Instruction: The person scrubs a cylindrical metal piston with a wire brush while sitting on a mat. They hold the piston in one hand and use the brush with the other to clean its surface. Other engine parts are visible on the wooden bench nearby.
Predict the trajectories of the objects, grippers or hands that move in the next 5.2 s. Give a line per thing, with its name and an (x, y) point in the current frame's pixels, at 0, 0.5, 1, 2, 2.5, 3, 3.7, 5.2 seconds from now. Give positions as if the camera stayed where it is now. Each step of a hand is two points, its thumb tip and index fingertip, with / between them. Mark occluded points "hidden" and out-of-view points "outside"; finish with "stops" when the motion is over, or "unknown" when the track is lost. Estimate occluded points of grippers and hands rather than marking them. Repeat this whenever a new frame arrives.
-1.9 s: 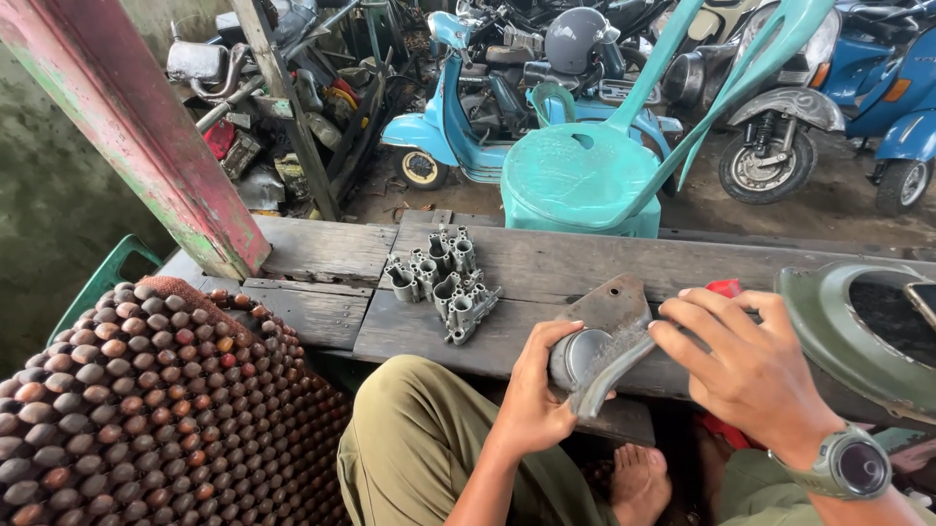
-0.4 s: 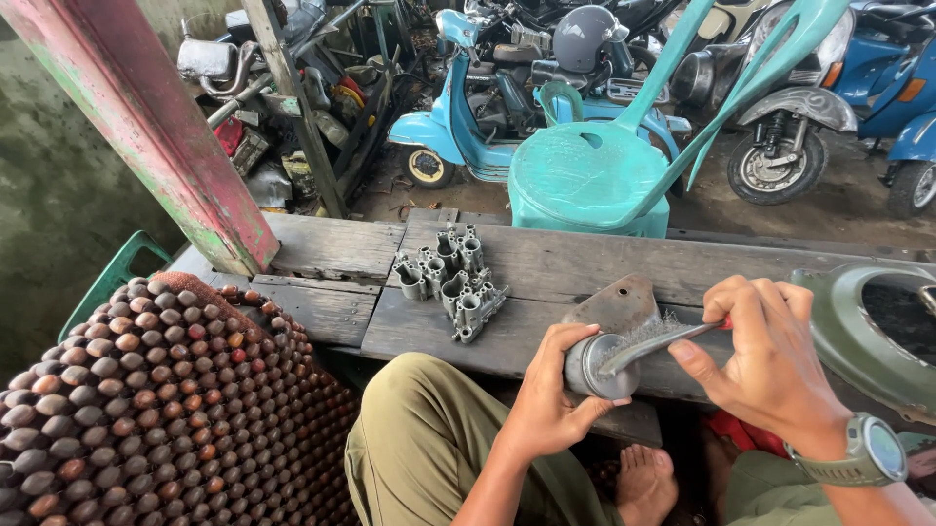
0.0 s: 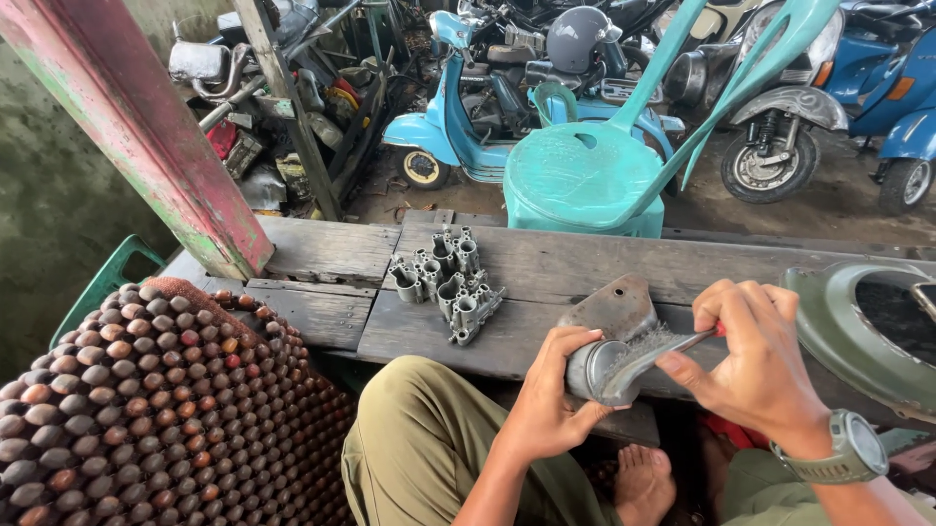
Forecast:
wire brush with red handle: (658, 349) (668, 342) (657, 368) (671, 369) (673, 366) (684, 353) (660, 368) (668, 366)
left hand: (625, 403)/(599, 334) (630, 408)/(599, 337) (614, 399)/(601, 333) (617, 407)/(602, 340) (610, 419)/(599, 324) (605, 418)/(611, 352) (584, 394)/(594, 349) (569, 382)/(589, 355)
right hand: (664, 360)/(704, 335) (673, 354)/(716, 329) (656, 386)/(707, 349) (672, 384)/(713, 345) (674, 383)/(715, 347) (682, 362)/(724, 337) (658, 383)/(706, 350) (656, 375)/(705, 358)

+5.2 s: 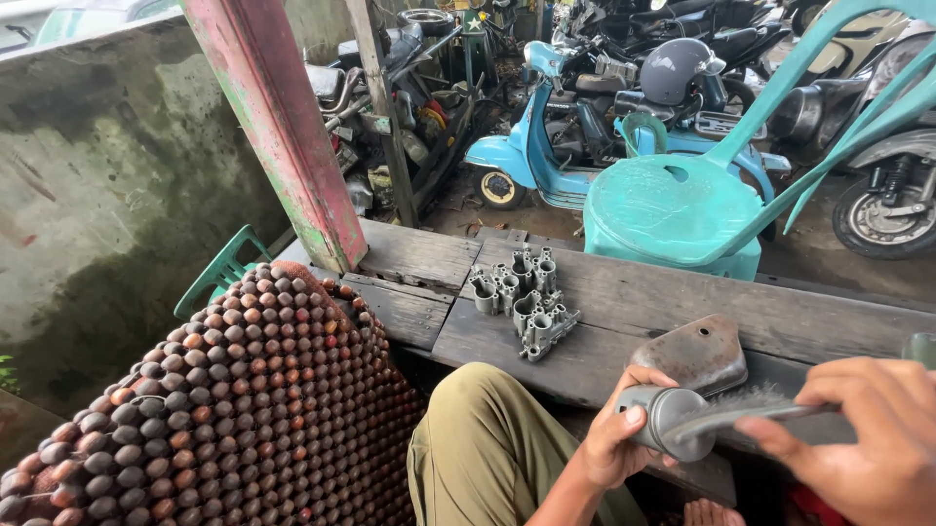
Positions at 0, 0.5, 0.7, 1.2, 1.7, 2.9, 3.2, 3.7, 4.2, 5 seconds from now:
cylindrical metal piston: (665, 419) (665, 416) (669, 412) (674, 419) (670, 419) (671, 423) (672, 427) (662, 427) (659, 427) (655, 391)
wire brush with red handle: (760, 412) (755, 418) (752, 424) (779, 404) (751, 418) (774, 406) (772, 408) (754, 426) (770, 411) (802, 387)
left hand: (645, 412)/(669, 390) (642, 417)/(665, 386) (648, 418)/(670, 385) (650, 428)/(671, 389) (649, 436)/(666, 393) (644, 439)/(660, 394) (645, 443)/(664, 397) (639, 432)/(669, 395) (630, 424)/(667, 391) (627, 389)/(644, 382)
right hand: (747, 419)/(806, 410) (743, 422)/(809, 407) (742, 434)/(807, 413) (776, 405)/(835, 395) (746, 435)/(806, 416) (776, 430)/(835, 401) (774, 428)/(832, 403) (755, 450)/(810, 417) (768, 442)/(831, 407) (800, 410)/(874, 392)

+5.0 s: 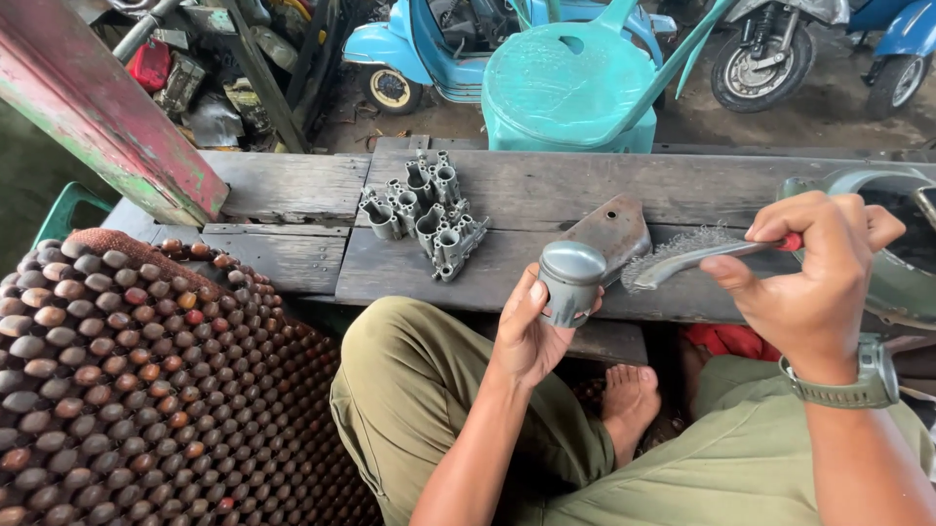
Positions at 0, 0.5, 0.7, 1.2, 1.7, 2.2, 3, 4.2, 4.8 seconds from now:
cylindrical metal piston: (570, 283) (570, 283) (570, 282) (574, 292) (577, 291) (576, 298) (573, 304) (563, 305) (575, 303)
wire brush with red handle: (705, 251) (649, 272) (646, 279) (658, 275) (646, 300) (672, 275) (641, 307) (622, 318) (638, 310)
left hand: (543, 288)/(559, 275) (548, 294)/(579, 265) (553, 302)/(578, 254) (553, 309)/(573, 267) (553, 313)/(573, 278) (557, 317)/(581, 245) (543, 299)/(580, 253) (535, 302)/(570, 262) (544, 298)/(580, 252)
right hand: (705, 275)/(767, 242) (646, 300)/(702, 258) (640, 309)/(698, 264) (655, 305)/(713, 256) (642, 333)/(697, 278) (665, 298)/(726, 258) (636, 335)/(700, 290) (617, 347)/(682, 300) (633, 338)/(693, 294)

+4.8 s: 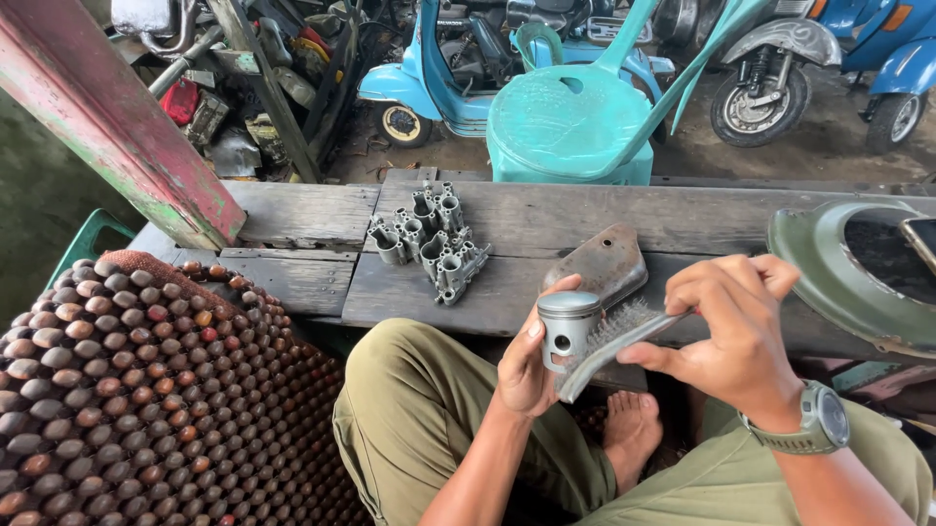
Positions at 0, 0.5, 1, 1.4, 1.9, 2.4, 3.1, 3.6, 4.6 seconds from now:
wire brush with red handle: (629, 335) (644, 311) (627, 344) (640, 323) (632, 331) (634, 328) (627, 334) (636, 321) (614, 343)
right hand: (624, 361)/(681, 320) (648, 333)/(696, 297) (626, 372)/(680, 325) (639, 345)/(693, 306) (630, 358)/(688, 315) (632, 355)/(691, 313) (626, 358)/(685, 318) (636, 344)/(690, 305) (612, 368)/(674, 322)

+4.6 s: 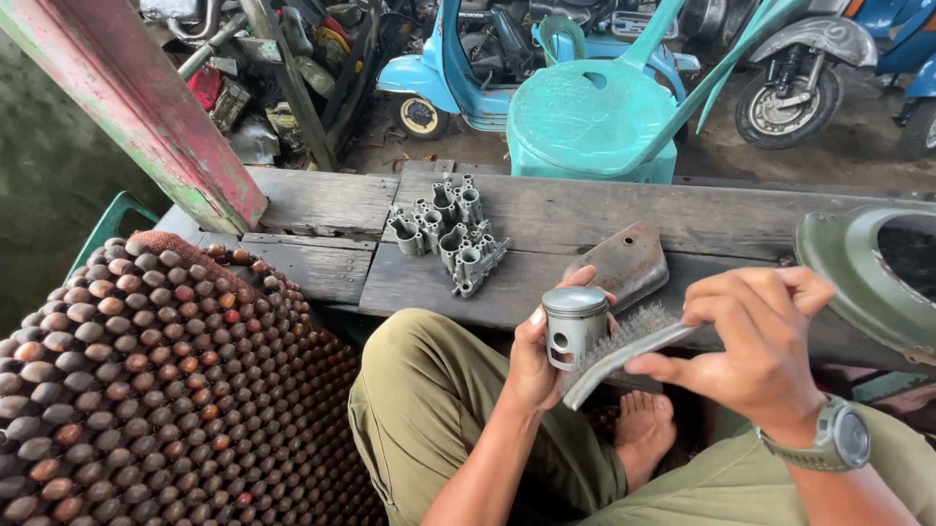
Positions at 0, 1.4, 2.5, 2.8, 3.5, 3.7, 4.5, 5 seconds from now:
cylindrical metal piston: (575, 326) (561, 317) (563, 300) (561, 314) (561, 319) (566, 324) (564, 324) (556, 323)
wire brush with red handle: (633, 343) (649, 310) (638, 305) (636, 309) (646, 311) (647, 315) (643, 309) (635, 299)
left hand: (543, 312)/(593, 271) (527, 298)/(573, 263) (538, 303)/(571, 246) (556, 347)/(554, 259) (573, 372)/(552, 272) (581, 378)/(556, 278) (583, 372)/(554, 276) (579, 367)/(549, 278)
right hand: (630, 369)/(696, 325) (648, 327)/(702, 311) (636, 321)/(682, 301) (638, 320)/(680, 310) (639, 331)/(695, 307) (642, 336)/(696, 308) (640, 323)/(683, 310) (630, 312)/(683, 301)

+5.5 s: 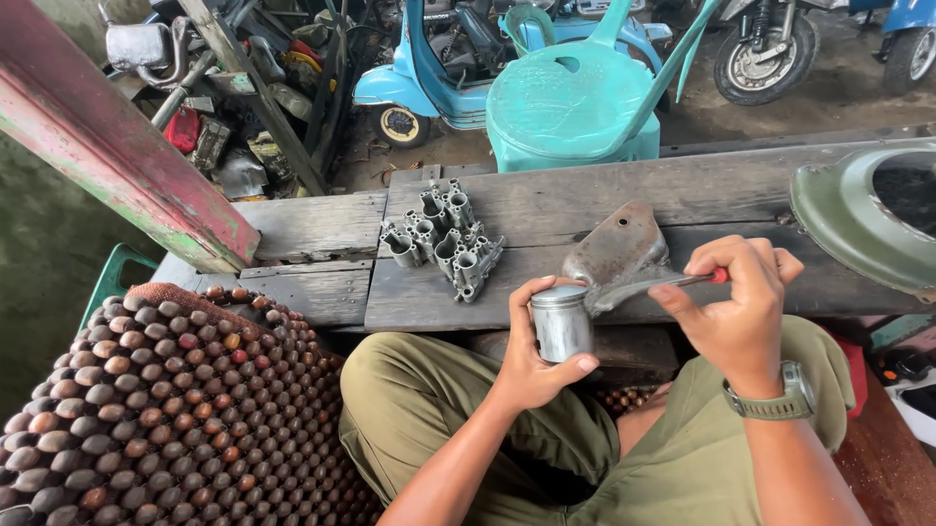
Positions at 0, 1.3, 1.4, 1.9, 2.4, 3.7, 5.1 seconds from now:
wire brush with red handle: (654, 283) (630, 300) (613, 310) (629, 306) (602, 338) (630, 306) (621, 314)
left hand: (593, 360)/(553, 283) (532, 309)/(557, 281) (514, 305)/(547, 277) (514, 306)/(547, 289) (526, 308)/(560, 294) (536, 315)/(568, 289) (519, 306)/(557, 282)
right hand: (654, 290)/(697, 278) (625, 316)/(661, 293) (602, 320)/(655, 306) (625, 326)/(681, 297) (598, 362)/(655, 320) (623, 328)/(683, 299) (614, 340)/(674, 307)

